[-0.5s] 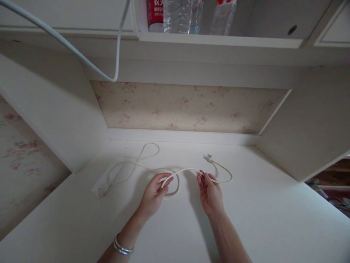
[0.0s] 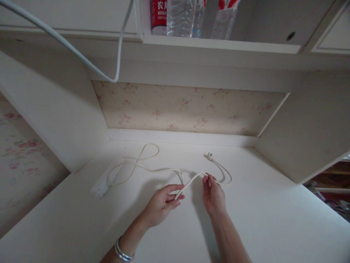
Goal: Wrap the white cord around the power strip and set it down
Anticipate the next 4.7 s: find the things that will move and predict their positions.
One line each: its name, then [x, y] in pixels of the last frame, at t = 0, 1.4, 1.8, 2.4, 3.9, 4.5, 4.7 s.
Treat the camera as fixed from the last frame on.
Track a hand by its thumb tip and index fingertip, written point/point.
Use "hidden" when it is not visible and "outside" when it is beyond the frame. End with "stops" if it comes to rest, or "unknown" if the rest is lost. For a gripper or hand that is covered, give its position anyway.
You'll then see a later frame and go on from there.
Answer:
white power strip with blue sockets: [106, 180] [106, 180] [106, 180] [106, 177] [156, 170] [140, 163] [138, 168]
white power cord with plug: [180, 186] [179, 191] [195, 170] [185, 169] [208, 174] [209, 171] [216, 163]
left hand: [182, 202]/[184, 188] [179, 206]/[182, 188] [168, 191]/[173, 182] [110, 174]/[107, 179] [154, 183]/[150, 164] [145, 173]/[134, 158] [140, 180]/[131, 162]
right hand: [208, 175]/[212, 177] [206, 173]/[205, 171] [242, 169]/[246, 169] [175, 197]/[170, 189] [214, 173]/[215, 171] [185, 194]/[176, 188] [222, 178]/[215, 173]

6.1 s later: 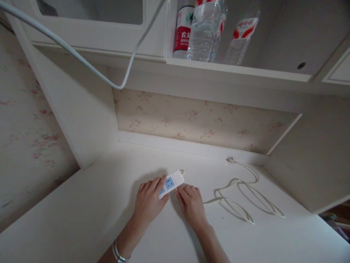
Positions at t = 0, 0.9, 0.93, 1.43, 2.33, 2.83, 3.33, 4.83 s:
white power strip with blue sockets: [169, 185] [169, 193] [169, 193] [169, 195] [170, 214] [192, 219] [191, 192] [190, 185]
white power cord with plug: [235, 191] [235, 192] [235, 193] [236, 194] [250, 203] [252, 201] [249, 198] [253, 197]
left hand: [164, 193]/[167, 177] [167, 201]/[167, 185] [166, 201]/[167, 185] [173, 206]/[169, 187] [175, 230]/[172, 202] [203, 251]/[189, 207] [199, 216]/[190, 179] [187, 198]/[191, 167]
right hand: [179, 193]/[177, 193] [175, 204]/[176, 206] [174, 204]/[176, 206] [173, 207]/[179, 207] [184, 207]/[188, 197] [187, 180]/[182, 185] [178, 200]/[175, 191] [204, 215]/[199, 211]

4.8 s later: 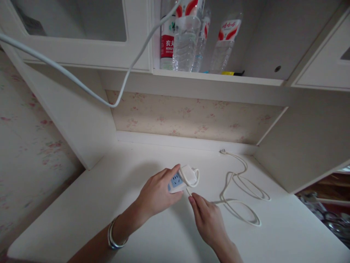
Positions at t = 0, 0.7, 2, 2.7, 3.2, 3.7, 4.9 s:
white power strip with blue sockets: [180, 180] [181, 190] [179, 186] [180, 191] [191, 220] [184, 193] [188, 213]
white power cord with plug: [231, 186] [231, 187] [224, 179] [226, 179] [230, 183] [228, 186] [231, 182]
left hand: [178, 191]/[181, 166] [177, 197]/[185, 179] [176, 196]/[178, 179] [182, 206]/[183, 188] [195, 248]/[189, 218] [189, 210]/[186, 191] [193, 235]/[192, 213]
right hand: [192, 202]/[189, 199] [196, 218]/[199, 223] [188, 195]/[188, 204] [200, 205]/[204, 203] [194, 202]/[194, 198] [187, 194]/[189, 199] [195, 215]/[197, 197]

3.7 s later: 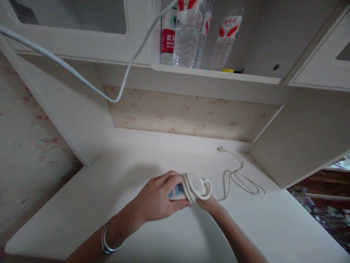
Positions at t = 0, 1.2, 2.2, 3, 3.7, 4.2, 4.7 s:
white power strip with blue sockets: [183, 188] [187, 207] [187, 186] [183, 181] [190, 192] [202, 218] [193, 185]
white power cord with plug: [225, 180] [229, 176] [219, 180] [218, 190] [224, 186] [210, 218] [206, 213]
left hand: [187, 203]/[185, 185] [192, 227]/[190, 207] [191, 203]/[183, 187] [187, 194]/[182, 180] [178, 200]/[188, 194] [186, 223]/[193, 220] [178, 194]/[187, 188]
right hand: [186, 189]/[187, 193] [193, 208]/[195, 191] [191, 194]/[189, 198] [191, 205]/[192, 210] [196, 207]/[202, 207] [202, 203]/[203, 191] unknown

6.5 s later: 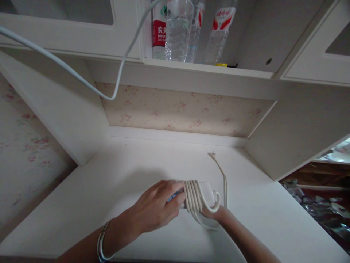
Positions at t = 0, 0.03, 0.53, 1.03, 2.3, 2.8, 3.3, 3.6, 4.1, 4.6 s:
white power strip with blue sockets: [190, 196] [189, 193] [184, 177] [181, 183] [192, 210] [193, 204] [192, 202] [185, 180] [188, 199] [194, 207]
white power cord with plug: [195, 194] [195, 194] [189, 179] [184, 182] [199, 210] [194, 198] [191, 186] [189, 180] [189, 199] [198, 208]
left hand: [176, 203]/[184, 197] [176, 202]/[184, 194] [174, 188]/[184, 179] [172, 191]/[182, 183] [174, 218]/[175, 216] [181, 213]/[180, 215] [178, 210]/[183, 210] [176, 190]/[177, 190] [183, 207]/[182, 203] [190, 221]/[185, 207]

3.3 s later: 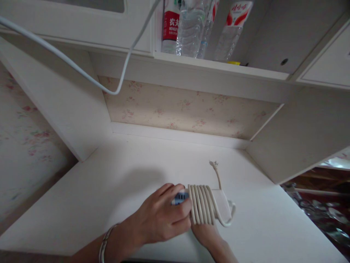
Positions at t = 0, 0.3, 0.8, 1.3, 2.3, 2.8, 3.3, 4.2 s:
white power strip with blue sockets: [199, 205] [190, 181] [192, 200] [199, 209] [210, 216] [217, 226] [200, 193] [198, 196]
white power cord with plug: [195, 187] [193, 181] [195, 201] [204, 211] [208, 212] [203, 201] [198, 193] [200, 196]
left hand: [184, 213]/[190, 213] [181, 191]/[182, 191] [187, 209]/[186, 204] [194, 223]/[189, 208] [203, 239]/[196, 218] [209, 254]/[204, 228] [196, 212]/[192, 197] [191, 208]/[196, 197]

